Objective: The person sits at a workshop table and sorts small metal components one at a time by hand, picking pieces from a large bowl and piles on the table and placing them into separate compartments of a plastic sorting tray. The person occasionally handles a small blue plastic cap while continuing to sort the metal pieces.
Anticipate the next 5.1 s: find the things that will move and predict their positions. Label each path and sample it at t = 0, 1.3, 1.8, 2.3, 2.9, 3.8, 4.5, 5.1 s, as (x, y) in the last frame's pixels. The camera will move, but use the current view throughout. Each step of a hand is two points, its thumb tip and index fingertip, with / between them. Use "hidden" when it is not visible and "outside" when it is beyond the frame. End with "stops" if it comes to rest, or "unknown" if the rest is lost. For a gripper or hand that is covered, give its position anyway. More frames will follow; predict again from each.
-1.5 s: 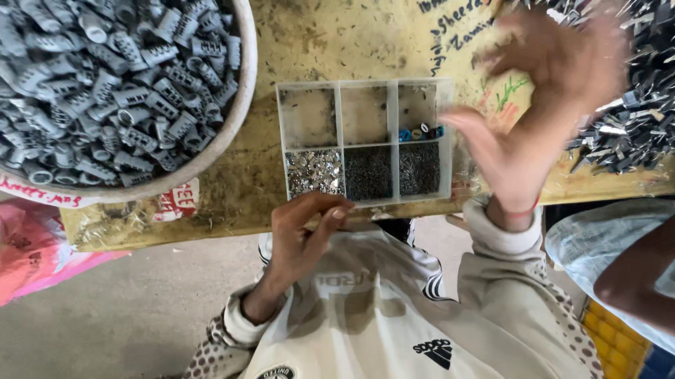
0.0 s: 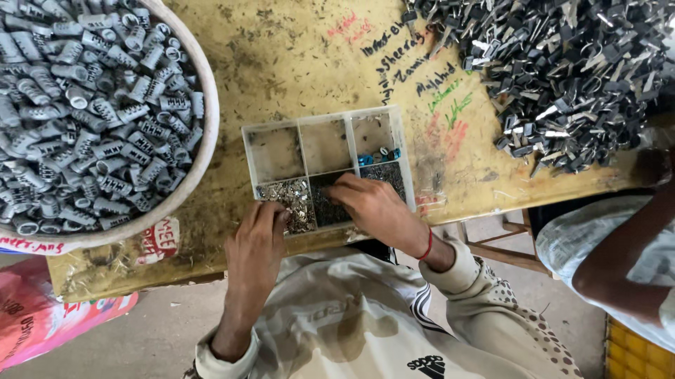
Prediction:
left hand: (284, 214)/(279, 211) (293, 221)/(293, 206) (299, 222)/(301, 212) (333, 213)/(334, 201) (332, 223)/(331, 212) (349, 218)/(351, 214) (349, 228)/(346, 218) (346, 231)/(346, 225)
right hand: (347, 202)/(328, 191) (338, 203)/(338, 199) (337, 205)/(338, 199) (349, 207)/(343, 210) (346, 217)/(348, 204) (362, 226)/(363, 215) stops

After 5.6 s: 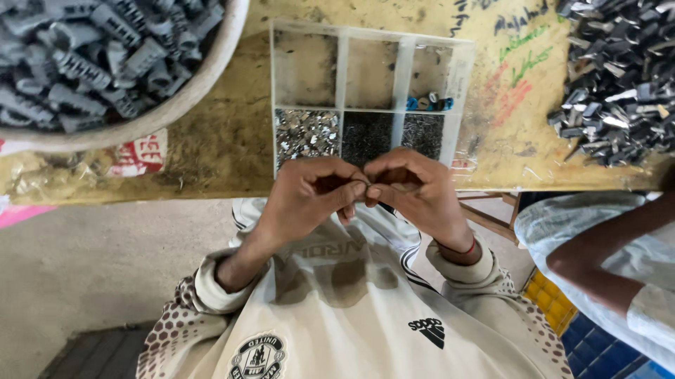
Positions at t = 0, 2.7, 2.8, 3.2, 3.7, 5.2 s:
handful of grey lock cylinders: hidden outside (52, 16) (341, 61) (389, 46) (372, 66)
left hand: (360, 188)/(367, 184) outside outside (317, 40)/(323, 25) (376, 13)/(374, 27) outside

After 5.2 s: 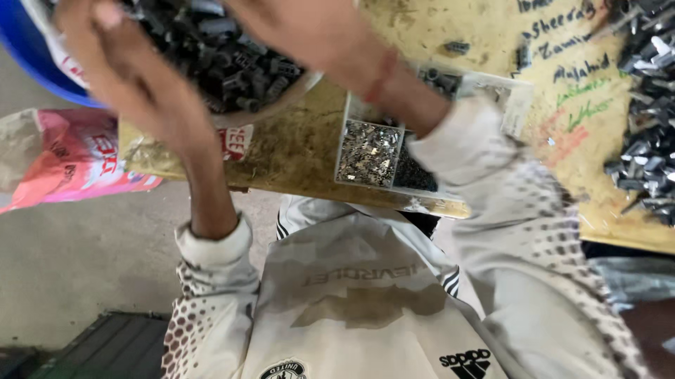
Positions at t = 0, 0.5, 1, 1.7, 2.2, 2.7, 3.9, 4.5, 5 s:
grey slotted lock cylinder: (456, 48) (456, 48) (456, 48) (456, 48) (445, 17) outside hidden hidden hidden
grey slotted lock cylinder: (523, 55) (509, 66) hidden hidden hidden hidden hidden hidden hidden
small silver metal pieces: hidden hidden hidden hidden hidden hidden hidden (386, 162) (415, 183)
left hand: (109, 23)/outside (393, 139)/(397, 118) (373, 131)/(375, 131) (419, 115)/(411, 103) (401, 151)/(403, 140) (396, 176)/(398, 166) (358, 177)/(357, 167) (394, 183)/(395, 168) (409, 185)/(412, 173)
right hand: (238, 22)/(244, 14) (502, 52)/(509, 45) (429, 83)/(429, 71) (480, 67)/(474, 48) (465, 67)/(462, 48) (412, 27)/(408, 12) (417, 186)/(421, 173) (429, 189)/(427, 189) (437, 182)/(432, 187)

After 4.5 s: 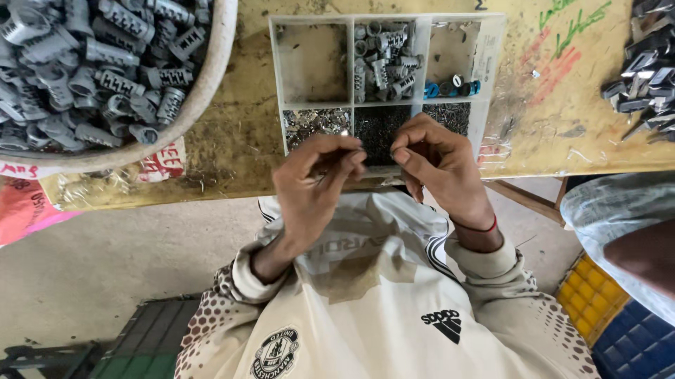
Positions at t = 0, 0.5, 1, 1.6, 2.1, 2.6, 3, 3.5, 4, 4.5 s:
small silver metal pieces: (344, 135) (381, 152) (401, 152) (394, 157) (386, 152) (405, 150) (407, 163) (400, 156) (390, 160) (393, 176)
left hand: (358, 157)/(355, 140) (375, 156)/(376, 141) (391, 160)/(398, 144) (393, 159)/(393, 150) (383, 152)/(383, 148) (394, 154)/(398, 143) (396, 164)/(401, 151) (389, 156)/(395, 145) (389, 165)/(389, 160) (387, 178)/(389, 175)
right hand: (399, 153)/(398, 153) (406, 145)/(403, 151) (405, 149)/(399, 154) (446, 145)/(452, 138) (438, 132)/(444, 124) (420, 157)/(430, 152) (413, 163)/(421, 155) (410, 156)/(417, 147) (404, 163)/(398, 155) (398, 180)/(409, 157)

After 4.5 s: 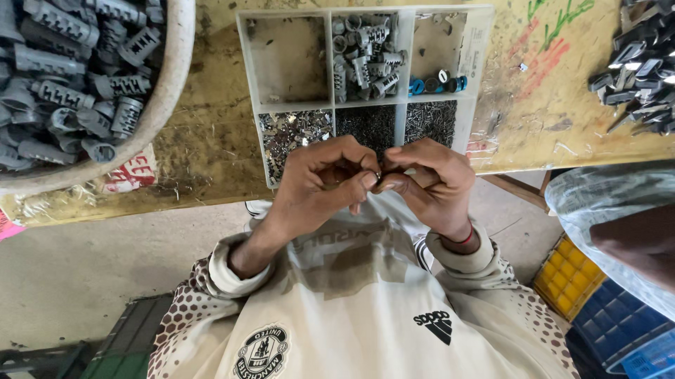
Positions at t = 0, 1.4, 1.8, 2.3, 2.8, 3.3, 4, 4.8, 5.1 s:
grey slotted lock cylinder: hidden hidden (385, 155) (375, 159) (382, 177) (381, 165) (384, 159) (403, 174) (384, 156)
blue plastic cap: hidden hidden hidden hidden hidden (461, 56) (444, 119) (407, 172) (393, 155)
small silver metal pieces: (378, 176) (360, 160) hidden hidden hidden hidden hidden hidden hidden
left hand: (371, 179)/(373, 175) (355, 161)/(356, 158) (373, 157)/(373, 155) (364, 152)/(362, 143) (360, 171)/(368, 161) (368, 162)/(377, 155) (372, 168)/(382, 160) (381, 181)/(386, 162) (372, 162)/(371, 144)
right hand: (383, 179)/(393, 156) (380, 33)/(381, 14) (406, 144)/(386, 131) (399, 153)/(379, 136) (448, 72)/(448, 67) (463, 63)/(464, 50) (444, 127)/(448, 98) (398, 180)/(401, 153) (597, 85)/(595, 71)

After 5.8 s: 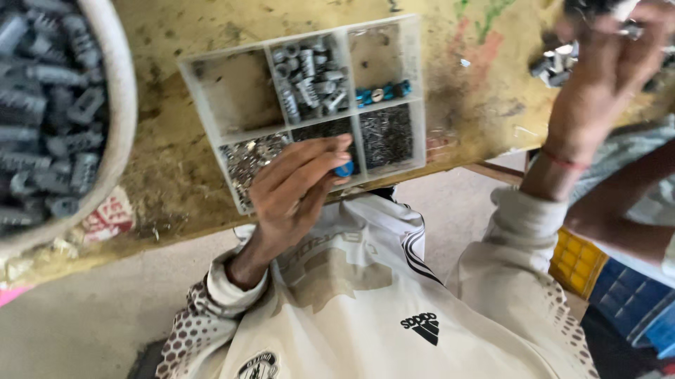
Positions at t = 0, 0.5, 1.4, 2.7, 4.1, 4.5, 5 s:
grey slotted lock cylinder: (335, 171) (339, 179) (375, 197) (485, 62) (485, 62) (485, 62) hidden
blue plastic cap: (344, 168) (348, 178) (384, 196) (491, 74) (491, 74) (491, 74) hidden
black-headed keys: hidden (387, 193) (395, 194) (493, 96) (493, 96) (493, 96) hidden
left hand: (342, 170)/(339, 153) (347, 185)/(346, 160) (378, 210)/(376, 170) (339, 189)/(337, 182) (338, 170)/(334, 167) (334, 178)/(329, 163) (341, 169)/(338, 160)
right hand: (592, 27)/(602, 21) (390, 157)/(378, 136) (398, 198)/(395, 156) (358, 138)/(363, 118) (379, 165)/(348, 154) (368, 143)/(364, 125) (412, 57)/(403, 50)

